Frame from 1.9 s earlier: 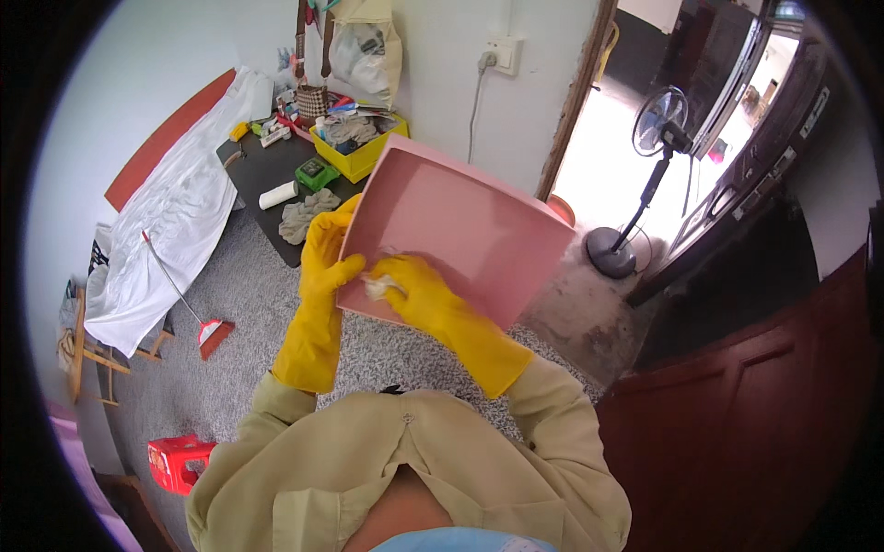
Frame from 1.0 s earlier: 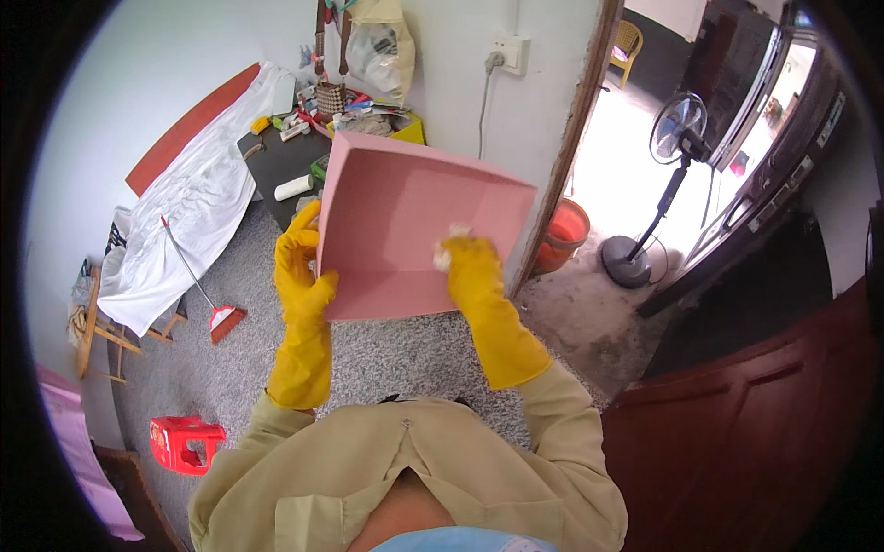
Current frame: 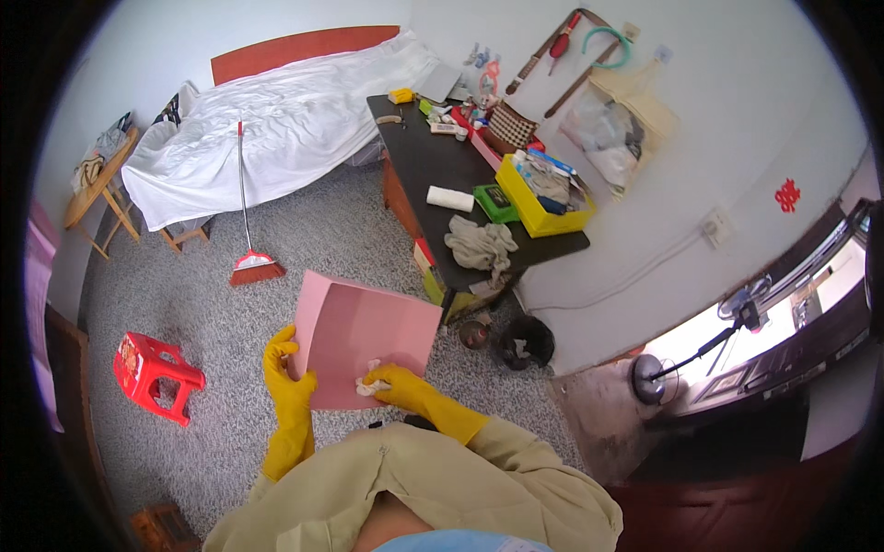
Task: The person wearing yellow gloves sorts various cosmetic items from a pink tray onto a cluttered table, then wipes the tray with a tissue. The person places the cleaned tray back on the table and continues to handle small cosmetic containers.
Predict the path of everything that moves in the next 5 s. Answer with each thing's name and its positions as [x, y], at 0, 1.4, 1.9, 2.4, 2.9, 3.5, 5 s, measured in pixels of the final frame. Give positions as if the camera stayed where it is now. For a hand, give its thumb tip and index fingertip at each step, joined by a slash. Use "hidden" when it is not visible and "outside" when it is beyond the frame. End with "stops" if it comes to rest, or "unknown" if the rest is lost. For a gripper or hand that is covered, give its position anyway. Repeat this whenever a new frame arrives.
pink tray: [363, 341] [418, 147] [422, 147] [421, 147] [422, 144] [421, 135] [421, 135]
crumpled white wiping tissue: [370, 382] [447, 225] [479, 236] [463, 227] stops
pink tube with dark blue cap: hidden [448, 130] [448, 130] [448, 130] [452, 128] [454, 124] [392, 136]
left hand: [308, 373]/[294, 347] [398, 136]/[408, 136] [407, 133]/[411, 128] [455, 104]/[456, 99] [450, 136]/[459, 131] stops
right hand: [368, 389]/[365, 387] [454, 252]/[462, 251] [481, 267]/[495, 272] [512, 206]/[529, 203] [427, 176]/[436, 183] [456, 150]/[472, 143] [393, 147]/[397, 146]

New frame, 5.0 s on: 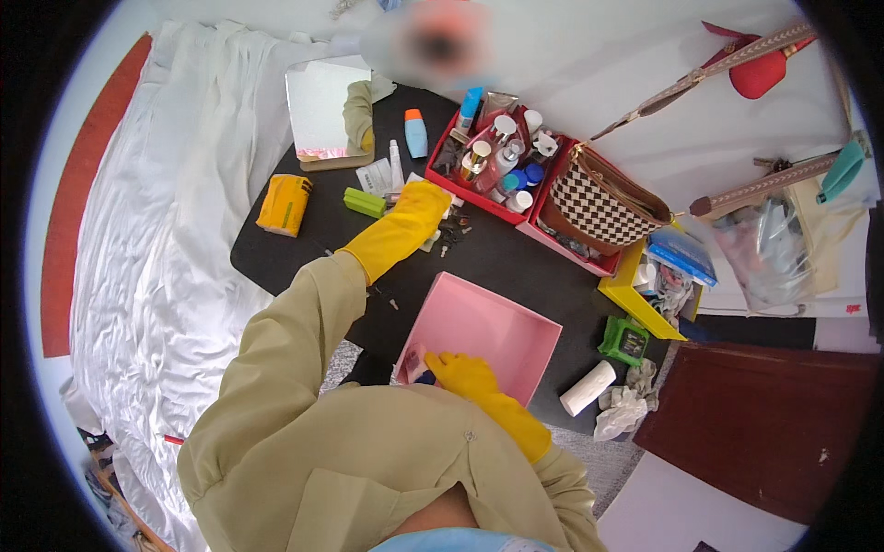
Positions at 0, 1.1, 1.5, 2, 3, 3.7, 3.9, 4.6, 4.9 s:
square glass perfume bottle: [430, 240] [417, 243] [402, 262] [417, 289] [440, 315] stops
lime green box: [365, 201] [365, 201] [365, 201] [365, 201] [417, 251] [455, 367] [454, 365] [449, 357] [449, 357]
black lipstick tube: hidden [428, 226] [428, 226] [450, 271] [488, 347] [465, 376] [459, 384] stops
keys with round tan fob: [453, 232] [453, 232] [453, 232] [453, 232] [453, 232] [453, 232] [453, 232] [459, 228] [516, 273]
left hand: [437, 208]/[443, 199] [407, 238]/[422, 217] [395, 256]/[401, 250] [407, 294]/[410, 281] [404, 265]/[412, 240] [442, 367]/[447, 358] [457, 376]/[456, 365] [407, 216]/[413, 205] [420, 219]/[423, 213]
right hand: [443, 382]/[425, 354] [427, 348]/[425, 323] [450, 316]/[444, 293] [431, 225]/[438, 215] [486, 348]/[492, 342] [460, 393]/[466, 384] [481, 367]/[480, 353] [466, 223]/[467, 215] [525, 273]/[523, 261]

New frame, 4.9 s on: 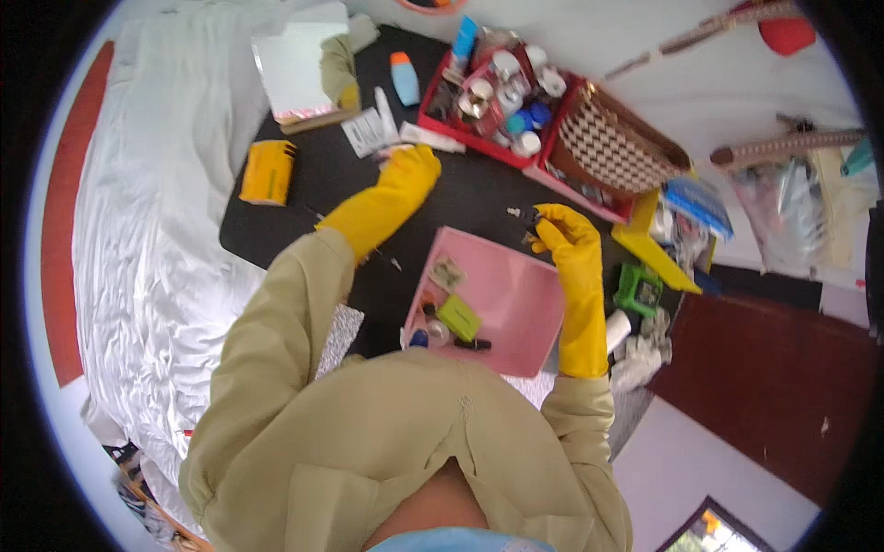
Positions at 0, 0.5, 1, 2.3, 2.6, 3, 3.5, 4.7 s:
keys with round tan fob: [529, 225] hidden hidden [497, 344] stops
wide white cream tube: [431, 138] [431, 138] [431, 138] [431, 138] [431, 138] [437, 171] [540, 266] [488, 263]
slim white tube: [385, 113] [385, 113] [385, 113] [385, 113] [392, 91] [402, 60] [367, 65] [470, 288]
light blue bottle with orange cap: [403, 79] [403, 79] [403, 79] [403, 79] [403, 79] [406, 72] [382, 91] [477, 301]
left hand: [418, 169]/[421, 162] [419, 160]/[420, 157] [427, 158]/[425, 151] [450, 156]/[446, 146] [400, 117]/[385, 86] [409, 79]/[397, 69] [395, 88]/[376, 86] [464, 295]/[479, 286]
right hand: [539, 225]/[536, 211] [494, 344]/[491, 331] [458, 322]/[462, 296] [537, 236]/[535, 221] [453, 167]/[456, 146] [449, 174]/[459, 166] [527, 281]/[533, 273] [483, 280]/[483, 268]

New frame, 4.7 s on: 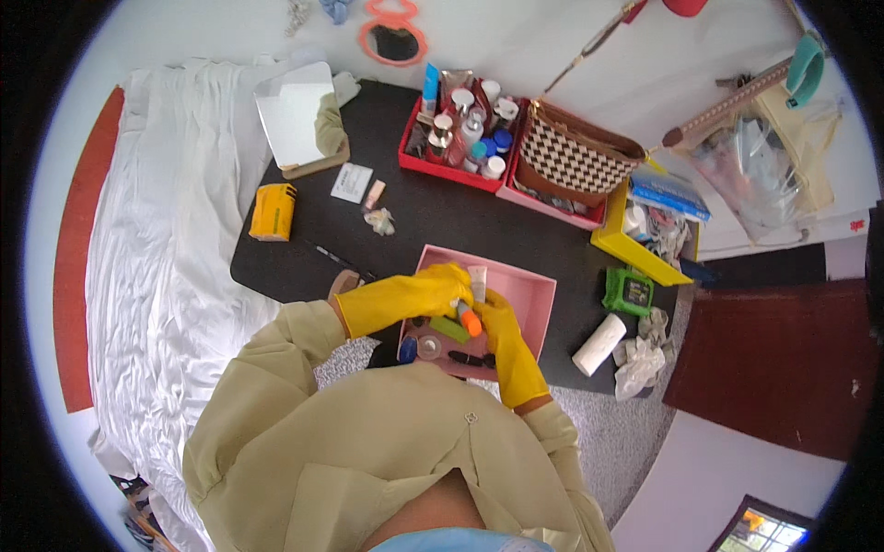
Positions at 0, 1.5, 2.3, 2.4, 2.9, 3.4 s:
wide white cream tube: [477, 284] [472, 267] [476, 269] [469, 266] stops
slim white tube: [460, 306] [422, 293] [422, 293] [422, 293] [422, 293] hidden
light blue bottle with orange cap: [467, 317] [442, 266] stops
pink lip gloss tube: [373, 195] [373, 195] [373, 195] [373, 195] [394, 214] hidden
left hand: [455, 314]/[468, 304] [420, 247]/[423, 222] [363, 207]/[351, 191] [368, 205]/[354, 185] [400, 225]/[399, 197] [451, 308]/[454, 302]
right hand: [473, 300]/[473, 290] [464, 282]/[470, 268] [469, 283]/[475, 270] [465, 282]/[471, 268] [463, 290]/[473, 268] [468, 307]/[469, 285]

